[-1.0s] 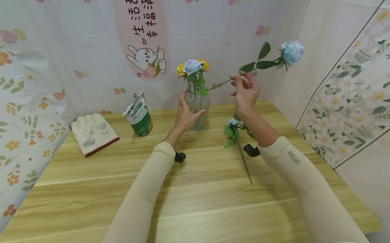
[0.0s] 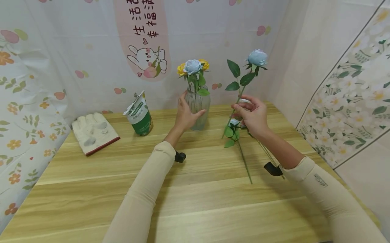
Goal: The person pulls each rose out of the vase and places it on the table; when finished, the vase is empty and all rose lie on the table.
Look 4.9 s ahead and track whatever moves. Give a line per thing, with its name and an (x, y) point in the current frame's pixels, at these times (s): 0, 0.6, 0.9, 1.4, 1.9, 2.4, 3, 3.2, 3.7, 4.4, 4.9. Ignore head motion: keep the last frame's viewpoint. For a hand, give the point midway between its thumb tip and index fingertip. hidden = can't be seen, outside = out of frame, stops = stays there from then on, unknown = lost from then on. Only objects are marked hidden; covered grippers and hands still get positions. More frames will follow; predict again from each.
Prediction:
light blue rose: (246, 83) (232, 108) (227, 121) (224, 134) (223, 138) (221, 139) stops
right hand: (238, 100) (232, 121) (231, 132) (230, 142) (229, 146) (227, 145) (226, 147) (226, 148) (227, 142) (219, 124) (201, 106)

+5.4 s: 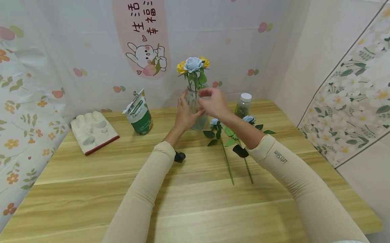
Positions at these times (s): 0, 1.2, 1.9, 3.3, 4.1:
right hand: (201, 95) (194, 90) (195, 89) (199, 80) (200, 86)

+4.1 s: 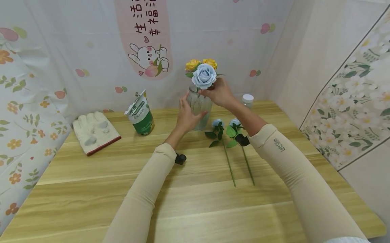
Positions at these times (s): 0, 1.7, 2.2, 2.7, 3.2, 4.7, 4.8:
light blue rose: (204, 83) hidden (239, 77) (252, 74) (272, 101) (283, 140) (283, 140)

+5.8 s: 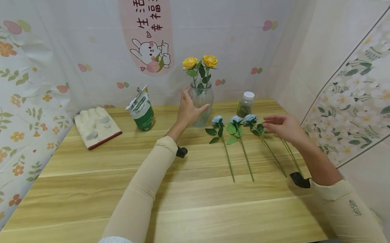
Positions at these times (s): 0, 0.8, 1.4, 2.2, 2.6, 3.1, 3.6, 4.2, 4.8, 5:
yellow rose: (207, 76) (207, 76) (207, 76) (207, 75) (211, 71) (218, 73) (215, 75) (218, 73) stops
right hand: (266, 122) (232, 96) (212, 81) (208, 79) (212, 76) (214, 76) (209, 83) (210, 84) (206, 84) (206, 85)

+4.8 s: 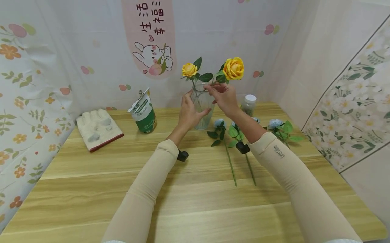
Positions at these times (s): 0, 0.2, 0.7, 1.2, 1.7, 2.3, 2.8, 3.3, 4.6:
yellow rose: (222, 80) (220, 79) (228, 68) (243, 54) (241, 60) (231, 104) (223, 136) (220, 148) (210, 154)
right hand: (208, 87) (208, 87) (214, 80) (225, 67) (229, 80) (230, 120) (227, 145) (225, 153) (214, 160)

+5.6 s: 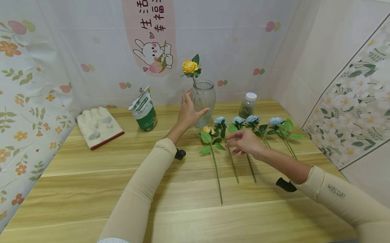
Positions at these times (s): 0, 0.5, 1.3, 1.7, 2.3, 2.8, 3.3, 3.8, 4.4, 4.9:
yellow rose: (194, 80) (194, 80) (194, 80) (194, 80) (194, 79) (195, 80) (200, 81) (205, 79) (209, 80) (211, 79)
left hand: (203, 98) (202, 98) (201, 96) (199, 93) stops
right hand: (228, 142) (225, 116) (203, 88) (199, 86) (198, 86) (197, 90) (201, 88) (203, 87) stops

